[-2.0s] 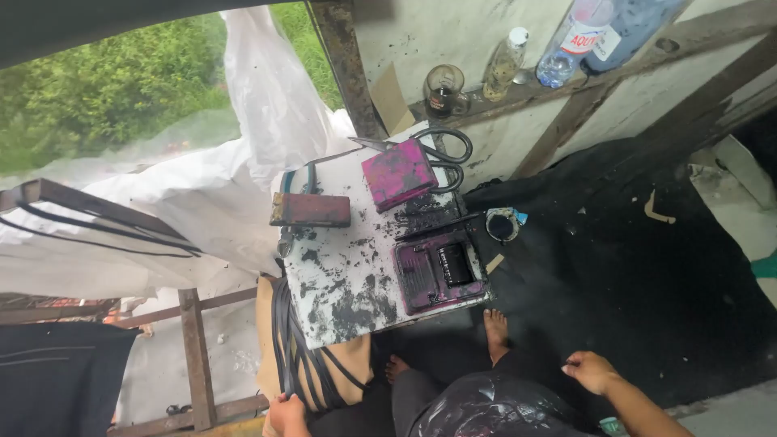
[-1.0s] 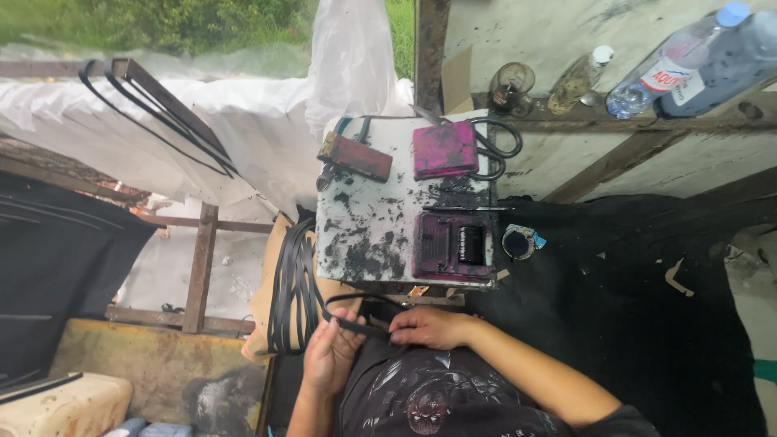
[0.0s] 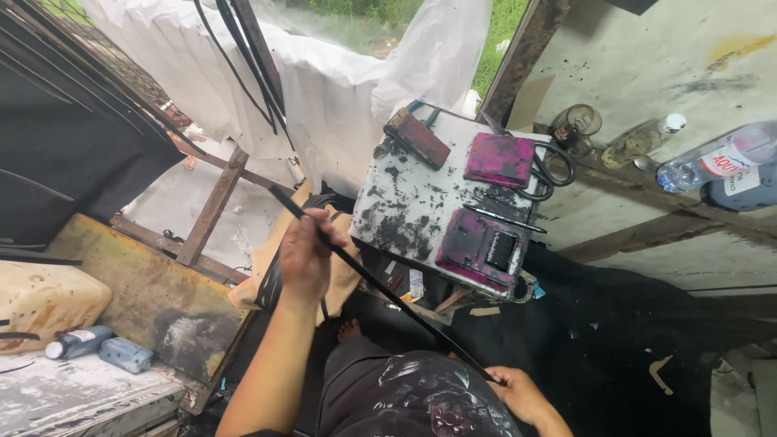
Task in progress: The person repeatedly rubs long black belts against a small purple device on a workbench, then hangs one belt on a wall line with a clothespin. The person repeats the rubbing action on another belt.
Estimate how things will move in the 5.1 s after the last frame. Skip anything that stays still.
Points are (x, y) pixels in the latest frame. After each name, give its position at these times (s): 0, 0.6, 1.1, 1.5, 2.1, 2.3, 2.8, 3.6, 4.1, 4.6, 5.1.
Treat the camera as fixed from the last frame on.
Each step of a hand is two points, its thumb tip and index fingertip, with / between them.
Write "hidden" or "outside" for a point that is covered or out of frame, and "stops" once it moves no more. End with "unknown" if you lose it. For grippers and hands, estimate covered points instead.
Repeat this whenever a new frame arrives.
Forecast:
long black belt: (395, 301) (441, 355) (467, 351) (472, 317) (452, 269) (449, 262) (443, 217) (489, 223) (463, 206) (432, 210) (441, 222)
left hand: (305, 219)/(323, 216) (336, 279)/(340, 257) (419, 345)/(423, 330) (411, 299)/(417, 292) (397, 265)/(407, 254) (395, 258)/(407, 244) (422, 213)/(428, 209) (482, 206)/(479, 220) (437, 188)/(450, 194) (415, 188)/(413, 189) (426, 204)/(426, 208)
right hand: (483, 381)/(473, 379) (491, 381)/(491, 359) (504, 382)/(507, 366) (547, 349)/(549, 339) (556, 310)/(554, 267) (545, 290)/(535, 263) (515, 258)/(512, 251) (503, 248)/(509, 247) (505, 248)/(503, 241) (502, 250)/(498, 242) (519, 260)/(515, 254)

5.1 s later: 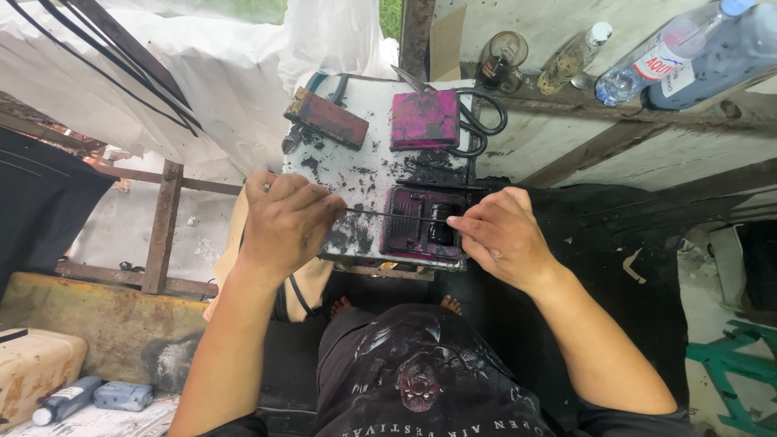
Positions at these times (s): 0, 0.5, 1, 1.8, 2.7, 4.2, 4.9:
long black belt: (364, 212) (394, 216) (429, 219) (464, 225) (391, 219) (317, 211) (400, 220)
left hand: (338, 201)/(341, 203) (373, 208)/(374, 207) (412, 213)/(410, 212) (444, 221)/(445, 220) (369, 216)/(370, 216) (438, 224)/(440, 217) (371, 214)/(371, 215)
right hand: (459, 228)/(453, 224) (489, 228)/(484, 228) (530, 228)/(523, 231) (556, 236)/(552, 227) (457, 228)/(443, 225) (482, 228)/(467, 225) (469, 230)/(453, 227)

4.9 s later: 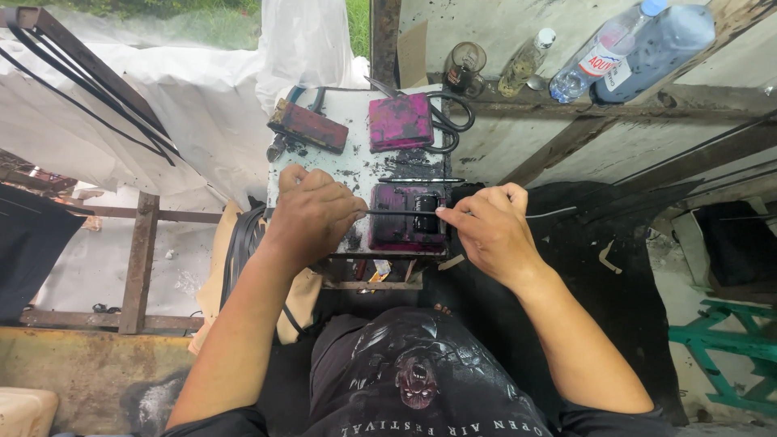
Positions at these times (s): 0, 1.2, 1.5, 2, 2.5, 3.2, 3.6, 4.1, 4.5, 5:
long black belt: (391, 212) (471, 219) (459, 220) (372, 211) (395, 215) (460, 217) (476, 221) (458, 216) (378, 211) (384, 212)
left hand: (364, 208)/(363, 209) (444, 216)/(441, 210) (436, 215)/(440, 210) (324, 210)/(328, 204) (350, 210)/(350, 208) (417, 213)/(417, 211) (435, 213)/(433, 210) (426, 213)/(435, 210) (318, 213)/(321, 206) (323, 209)/(322, 208)
right hand: (456, 218)/(441, 215) (521, 218)/(510, 214) (489, 217)/(479, 216) (444, 214)/(427, 212) (462, 219)/(445, 218) (526, 221)/(511, 219) (539, 215)/(525, 217) (501, 212)/(485, 211) (462, 209)/(446, 210) (459, 213)/(442, 213)

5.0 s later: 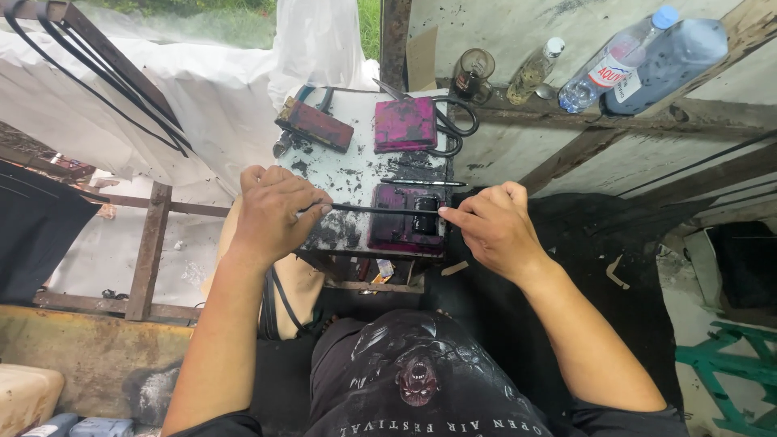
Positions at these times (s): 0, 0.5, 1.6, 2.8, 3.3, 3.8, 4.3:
long black belt: (386, 211) (426, 212) (492, 217) (376, 209) (408, 211) (459, 214) (486, 213)
left hand: (326, 206)/(326, 205) (371, 204)/(370, 203) (441, 209)/(438, 205) (315, 209)/(315, 204) (352, 209)/(353, 205) (401, 210)/(401, 208) (430, 206)/(427, 204)
right hand: (460, 216)/(443, 215) (501, 220)/(484, 218) (558, 215)/(542, 214) (443, 212)/(426, 211) (478, 215)/(461, 213) (526, 221)/(509, 218) (550, 220)/(537, 216)

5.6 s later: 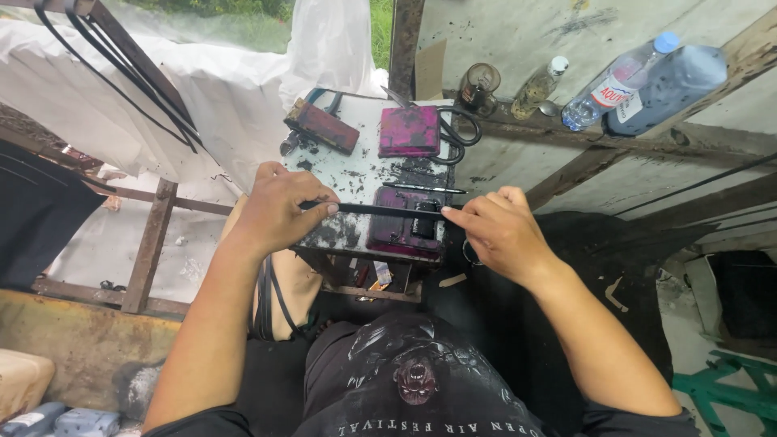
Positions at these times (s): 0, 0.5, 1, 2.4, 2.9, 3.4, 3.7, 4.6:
long black belt: (391, 211) (403, 214) (446, 221) (445, 211) (376, 206) (392, 208) (419, 211) (479, 222)
left hand: (332, 208)/(337, 202) (347, 208)/(346, 205) (391, 214)/(389, 211) (382, 205)/(388, 198) (307, 199)/(307, 196) (326, 203)/(327, 201) (356, 204)/(357, 202) (418, 214)/(419, 210)
right hand: (465, 219)/(448, 215) (472, 223)/(456, 219) (516, 232)/(500, 228) (506, 215)/(491, 214) (449, 215)/(431, 211) (463, 217)/(446, 214) (490, 220)/(473, 217) (547, 231)/(531, 231)

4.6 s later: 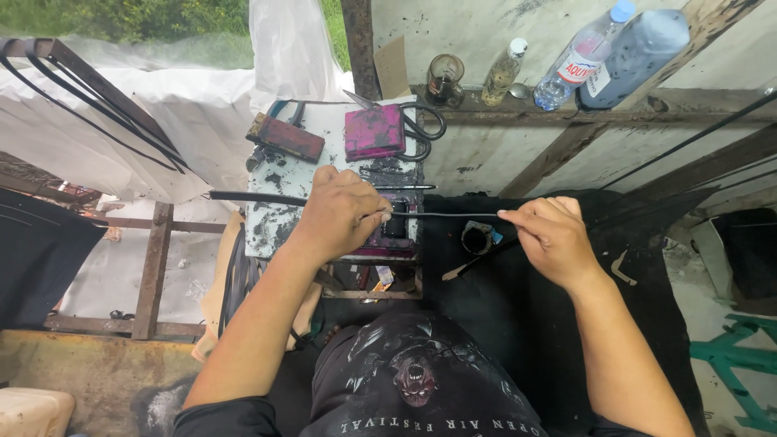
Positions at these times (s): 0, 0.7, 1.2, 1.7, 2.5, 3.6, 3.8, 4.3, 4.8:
long black belt: (449, 215) (446, 208) (387, 204) (371, 209) (434, 210) (448, 199) (413, 199) (372, 207) (389, 209)
left hand: (387, 214)/(387, 210) (409, 200)/(408, 197) (322, 205)/(326, 197) (316, 209)/(315, 203) (374, 207)/(376, 207) (389, 198)/(399, 194) (334, 202)/(338, 194) (297, 210)/(298, 201) (318, 209)/(318, 205)
right hand: (519, 217)/(503, 218) (480, 211)/(465, 207) (452, 208)/(439, 204) (440, 210)/(420, 208) (499, 215)/(481, 211) (498, 197)/(481, 193) (485, 200)/(472, 200) (449, 210)/(432, 206) (465, 211)/(448, 208)

